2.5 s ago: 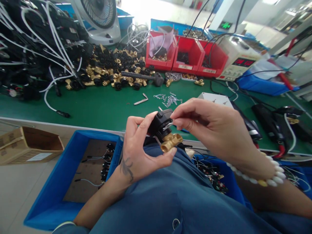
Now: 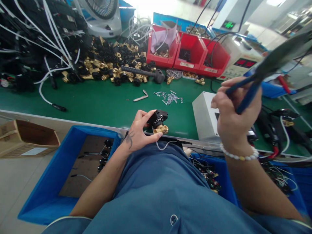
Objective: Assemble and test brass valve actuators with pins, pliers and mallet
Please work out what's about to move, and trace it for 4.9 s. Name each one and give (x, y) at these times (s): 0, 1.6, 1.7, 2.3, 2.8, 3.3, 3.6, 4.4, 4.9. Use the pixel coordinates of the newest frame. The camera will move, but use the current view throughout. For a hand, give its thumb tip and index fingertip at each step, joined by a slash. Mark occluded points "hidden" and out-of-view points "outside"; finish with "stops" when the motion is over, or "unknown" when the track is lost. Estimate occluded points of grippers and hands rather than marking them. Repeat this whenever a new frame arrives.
blue-handled pliers: (258, 76) (229, 95) (173, 122) (278, 87) (173, 122) (209, 100) (174, 121) (178, 122) (232, 84)
right hand: (206, 100)/(206, 92) (200, 105)/(196, 97) (185, 114)/(183, 109) (218, 96)/(217, 89) (188, 117)/(186, 113) (197, 109)/(196, 106) (183, 123)/(179, 120) (185, 123)/(183, 120) (204, 104)/(200, 100)

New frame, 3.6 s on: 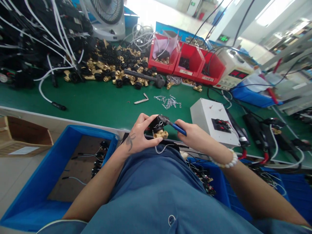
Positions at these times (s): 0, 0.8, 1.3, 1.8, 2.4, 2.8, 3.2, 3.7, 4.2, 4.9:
blue-handled pliers: (173, 125) (177, 125) (229, 93) (167, 119) (163, 141) (175, 130) (177, 127) (219, 107) (195, 118) (208, 118)
right hand: (182, 127)/(178, 124) (183, 127)/(182, 124) (203, 110)/(199, 105) (167, 124)/(166, 120) (170, 127)/(163, 128) (186, 124)/(183, 121) (186, 124)/(183, 122) (200, 114)/(198, 110) (193, 118)/(190, 115) (193, 119)/(189, 114)

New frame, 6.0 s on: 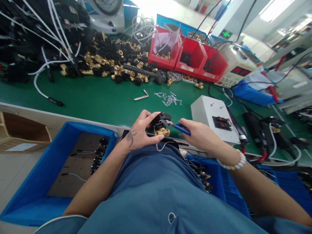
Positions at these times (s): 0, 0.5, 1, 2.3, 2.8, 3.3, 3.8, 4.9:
blue-handled pliers: (176, 126) (172, 127) (190, 117) (248, 109) (178, 127) (215, 112) (202, 120) (200, 119)
left hand: (163, 137)/(164, 114) (164, 137)/(159, 126) (164, 136)/(158, 127) stops
right hand: (186, 128)/(182, 124) (166, 135)/(160, 124) (180, 121)/(178, 114) (208, 112)/(204, 105) (187, 130)/(182, 126) (202, 112)/(198, 107) (196, 116)/(191, 111) (194, 116)/(192, 114)

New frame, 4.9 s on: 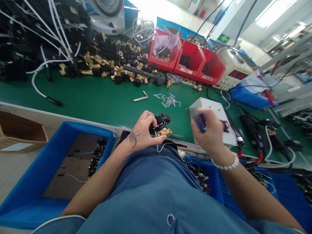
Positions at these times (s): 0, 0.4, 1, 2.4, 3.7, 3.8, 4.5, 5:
black actuator with brass valve: (161, 125) (161, 125) (162, 124) (164, 126) (163, 126) (163, 126) (160, 125) (173, 129)
blue-handled pliers: (198, 120) (178, 122) (207, 111) (177, 128) (177, 129) (176, 129) (173, 121) hidden
left hand: (164, 136)/(155, 128) (164, 136)/(155, 128) (164, 136)/(155, 128) (165, 138)/(155, 130) (164, 138)/(155, 130) (164, 138)/(155, 131) (162, 136)/(154, 130) (176, 143)/(173, 133)
right hand: (192, 117)/(190, 115) (190, 120)/(186, 117) (198, 113)/(196, 109) (188, 132)/(181, 128) (189, 128)/(184, 124) (188, 133)/(182, 130) (171, 126)/(178, 118) (176, 127)/(173, 112)

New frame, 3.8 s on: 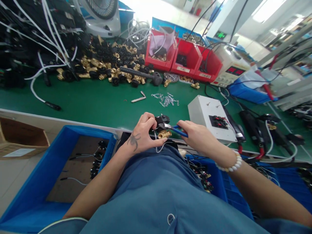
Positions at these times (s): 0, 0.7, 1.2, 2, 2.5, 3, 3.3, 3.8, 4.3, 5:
black actuator with brass valve: (161, 126) (158, 125) (171, 128) (177, 130) (179, 131) (171, 127) (171, 129) (175, 132) (175, 133) (176, 131)
blue-handled pliers: (175, 129) (172, 120) hidden hidden hidden hidden (187, 129) stops
small metal cotter pin: hidden hidden hidden (177, 134) (171, 133) (166, 133) (166, 132) (169, 138) (169, 138) hidden
left hand: (163, 137)/(153, 131) (160, 135)/(152, 130) (174, 142)/(171, 133) (181, 147)/(178, 134) (175, 135)/(176, 135) (165, 117)/(167, 118) (165, 112)/(171, 117) (167, 114)/(173, 118) (166, 114)/(171, 116) (183, 145)/(170, 120)
right hand: (187, 132)/(181, 129) (170, 125)/(176, 117) (173, 126)/(171, 112) (187, 125)/(178, 114) (183, 130)/(179, 113) (175, 129)/(168, 111) (209, 103)/(209, 99) (211, 96)/(210, 104) (213, 93)/(208, 104) (213, 95)/(209, 104)

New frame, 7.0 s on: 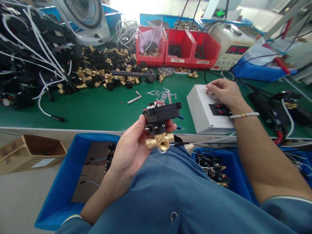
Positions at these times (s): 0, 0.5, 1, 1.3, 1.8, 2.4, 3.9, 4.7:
black actuator with brass valve: (161, 123) (133, 129) (132, 136) (135, 135) (139, 134) (163, 124) (163, 127) (161, 125)
left hand: (145, 113)/(161, 112) (136, 119)/(146, 117) (140, 112)/(153, 125) (147, 121)/(157, 125) (145, 122)/(158, 123) (158, 120)/(152, 108) (149, 115)/(157, 113) (142, 113)/(167, 113)
right hand: (207, 88)/(207, 89) (203, 92)/(204, 91) (208, 86)/(205, 88) (209, 85)/(206, 89) (206, 81)/(206, 89) (208, 83)/(205, 88) stops

